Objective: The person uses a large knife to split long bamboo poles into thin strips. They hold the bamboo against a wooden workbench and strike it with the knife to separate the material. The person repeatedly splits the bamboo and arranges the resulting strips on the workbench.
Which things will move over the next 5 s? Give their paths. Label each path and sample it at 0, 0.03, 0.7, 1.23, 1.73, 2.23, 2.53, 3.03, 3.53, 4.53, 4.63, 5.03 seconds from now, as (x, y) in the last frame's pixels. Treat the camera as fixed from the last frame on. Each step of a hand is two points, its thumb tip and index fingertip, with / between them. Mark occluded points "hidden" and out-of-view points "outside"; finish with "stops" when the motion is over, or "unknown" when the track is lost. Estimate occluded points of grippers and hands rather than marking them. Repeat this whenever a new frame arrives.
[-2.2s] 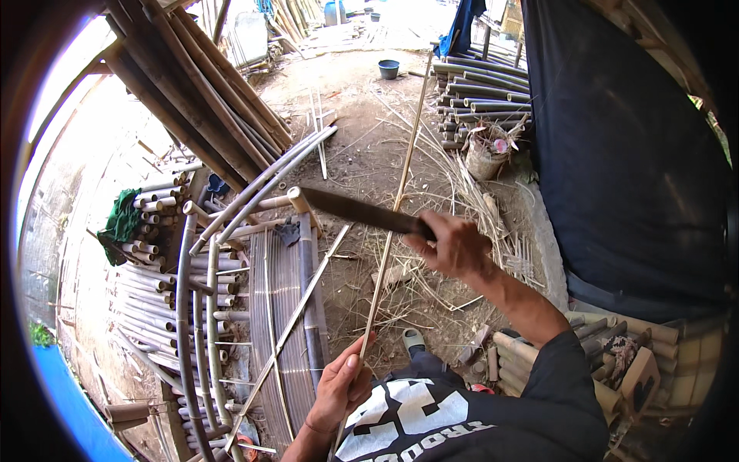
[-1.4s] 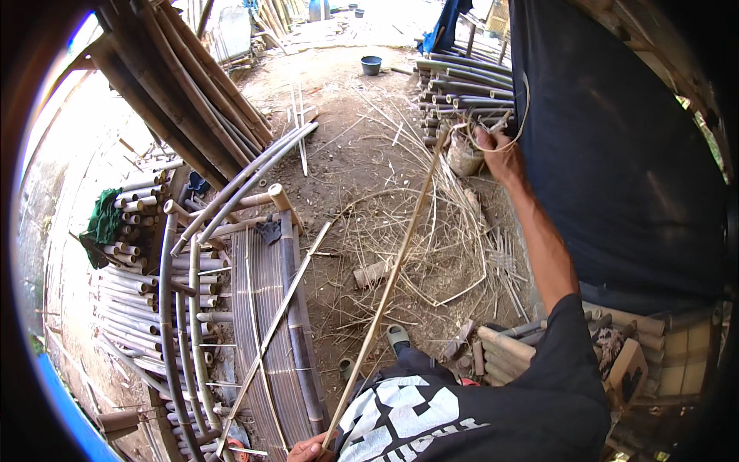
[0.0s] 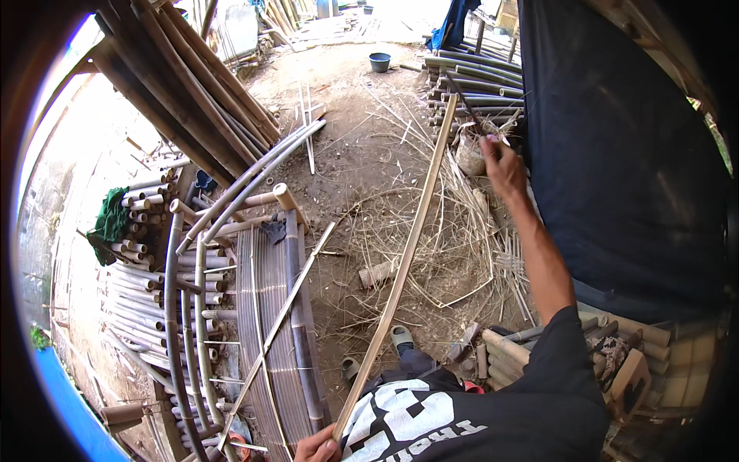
large knife with wooden handle: (476, 120) (485, 115) (496, 115) (372, 258) (385, 170) (341, 287) (376, 199) (375, 218) (368, 219) (374, 193) (378, 197) (376, 206)
long thin bamboo strip: (405, 263) (403, 256) (414, 250) (201, 324) (359, 237) (338, 227) (360, 232) (356, 233) (332, 240) (357, 235) stops
left hand: (333, 436)/(344, 424) (332, 442)/(342, 430) (373, 424)/(372, 409) (312, 259)/(313, 252) (341, 332)/(333, 313) (335, 307)/(337, 299) (345, 354)/(344, 340) (328, 390)/(330, 377) (343, 354)/(333, 327) (370, 387)/(346, 343) (359, 404)/(343, 361) (325, 396)/(335, 379)
right hand: (486, 140)/(491, 160) (494, 135)/(497, 156) (490, 111)/(488, 133) (363, 263)/(364, 276) (368, 188)/(374, 196) (350, 303)/(370, 284) (387, 215)/(409, 221) (389, 228)/(404, 219) (385, 237)/(403, 240) (387, 224)/(403, 226) (395, 216)/(413, 212) (395, 225)/(412, 229)

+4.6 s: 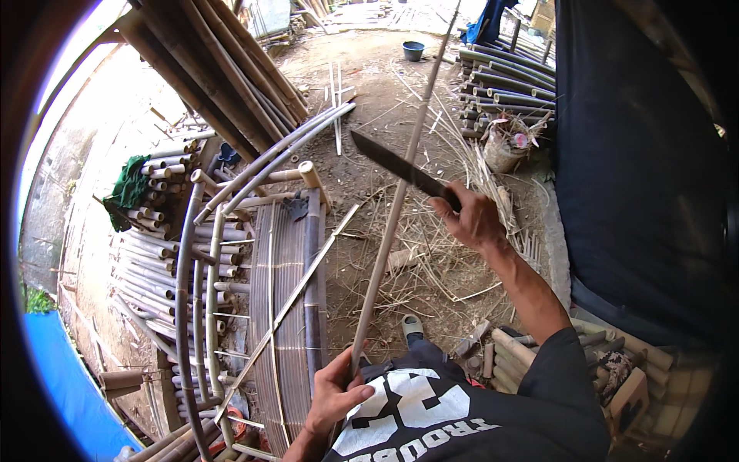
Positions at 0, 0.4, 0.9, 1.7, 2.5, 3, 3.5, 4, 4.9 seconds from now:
large knife with wooden handle: (418, 179) (415, 188) (371, 276) (357, 311) (473, 169) (388, 213) (498, 134) (367, 245) (433, 190)
long thin bamboo strip: (395, 211) (390, 212) (371, 236) (355, 245) (425, 244) (385, 238) (366, 230) (355, 251) (392, 253)
left hand: (377, 388)/(364, 343) (340, 377)/(351, 361) (341, 322)/(363, 302) (340, 328)/(354, 312) (350, 411)/(353, 391) (355, 335)/(366, 322) (343, 344)/(358, 334) (354, 317)/(354, 303) (344, 392)/(348, 382)
right hand: (434, 200)/(450, 199) (434, 209)/(448, 216) (386, 291)/(408, 268) (374, 326)/(398, 303) (480, 183)/(458, 200) (384, 250)/(386, 256) (497, 157)/(513, 145) (379, 267)/(404, 263) (440, 206)/(463, 207)

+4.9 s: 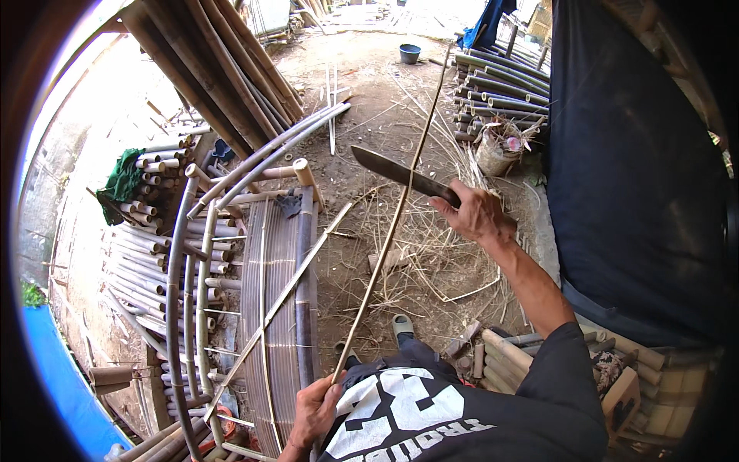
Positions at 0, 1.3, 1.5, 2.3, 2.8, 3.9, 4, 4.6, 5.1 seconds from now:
large knife with wooden handle: (427, 186) (515, 96) (399, 202) (372, 223) (440, 148) (545, 87) (566, 86) (370, 277) (421, 178)
long thin bamboo strip: (386, 247) (386, 224) (370, 218) (367, 243) (398, 228) (447, 253) (447, 255) (368, 241) (397, 242)
left hand: (338, 387)/(341, 377) (328, 366)/(331, 349) (351, 282)/(361, 267) (357, 298)/(361, 277) (346, 360)/(356, 341) (306, 430)/(319, 423) (306, 426)/(321, 420) (361, 306)/(369, 299) (360, 362)/(363, 349)
right hand: (434, 201)/(456, 203) (520, 116)/(525, 126) (413, 227)/(427, 227) (383, 243)/(400, 238) (451, 175)/(464, 181) (552, 100)/(557, 114) (569, 97)/(575, 121) (376, 294)/(399, 271) (432, 198)/(450, 204)

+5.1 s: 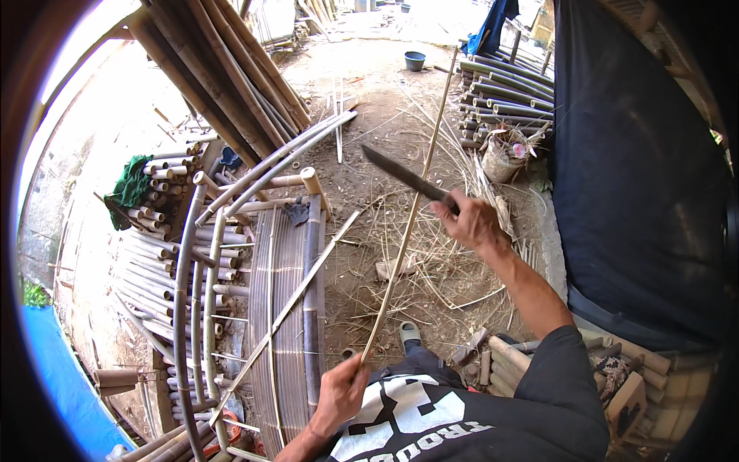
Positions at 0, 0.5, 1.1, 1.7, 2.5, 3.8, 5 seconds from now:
large knife with wooden handle: (425, 188) (473, 144) (355, 298) (389, 218) (471, 164) (415, 181) (471, 157)
long thin bamboo strip: (402, 252) (416, 261) (365, 257) (380, 259) (422, 273) (385, 305) (402, 312)
left hand: (366, 368)/(369, 355) (331, 416)/(339, 412) (352, 312)/(361, 303) (358, 350)/(364, 332) (335, 428)/(343, 408) (370, 354)/(373, 332) (362, 393)/(361, 373)
right hand: (436, 208)/(454, 213) (483, 163)/(497, 171) (371, 313)/(389, 287) (404, 240)/(424, 238) (451, 172)/(452, 186) (423, 214)/(435, 216) (474, 171)/(466, 191)

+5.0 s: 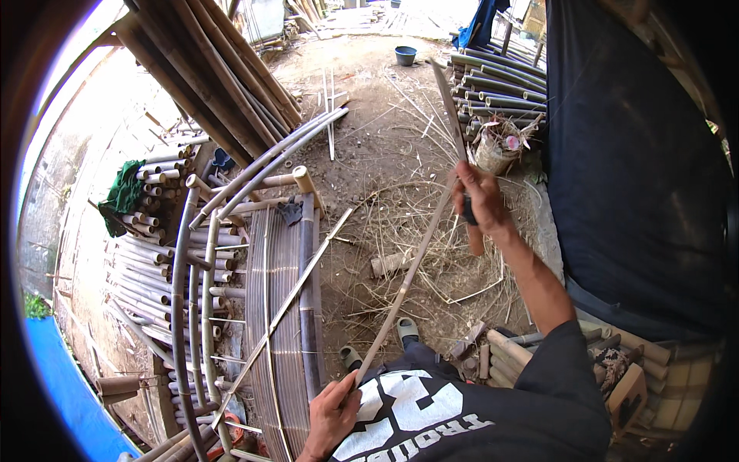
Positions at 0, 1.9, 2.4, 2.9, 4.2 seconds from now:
large knife with wooden handle: (460, 150) (382, 231) (396, 170) (308, 208) (241, 240)
long thin bamboo strip: (393, 312) (355, 331) (306, 365) (279, 349) (220, 316)
left hand: (357, 394)/(355, 374) (361, 366)/(364, 357) (309, 382)/(309, 369) (262, 313)/(276, 332) (194, 363)/(192, 363)
right hand: (463, 165)/(455, 185) (410, 233)/(421, 230) (376, 174)/(387, 187) (297, 214)/(301, 221) (239, 246)/(245, 242)

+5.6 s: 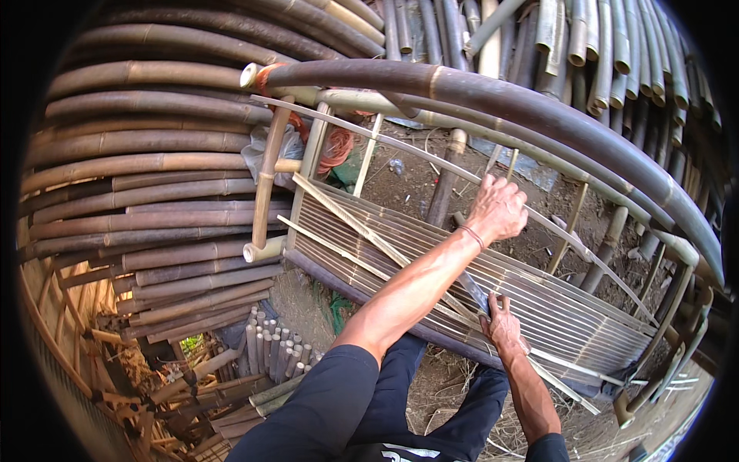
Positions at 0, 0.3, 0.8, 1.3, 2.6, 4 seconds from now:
large knife with wooden handle: (482, 300) (468, 322) (509, 332) (507, 339) (633, 341) outside
long thin bamboo strip: (473, 178) (463, 216) (459, 238) (458, 238) (521, 260) (555, 427)
long thin bamboo strip: (445, 297) (445, 297) (445, 297) (445, 297) (445, 297) (535, 454)
left hand: (524, 211)/(515, 205) (520, 245)/(505, 242) (505, 257)/(491, 256) (506, 258)/(492, 256) (473, 264)/(472, 229) (385, 415)/(397, 415)
right hand: (484, 318)/(489, 296) (475, 336)/(477, 315) (512, 354)/(517, 337) (508, 359)/(515, 345) (630, 355)/(630, 349) outside

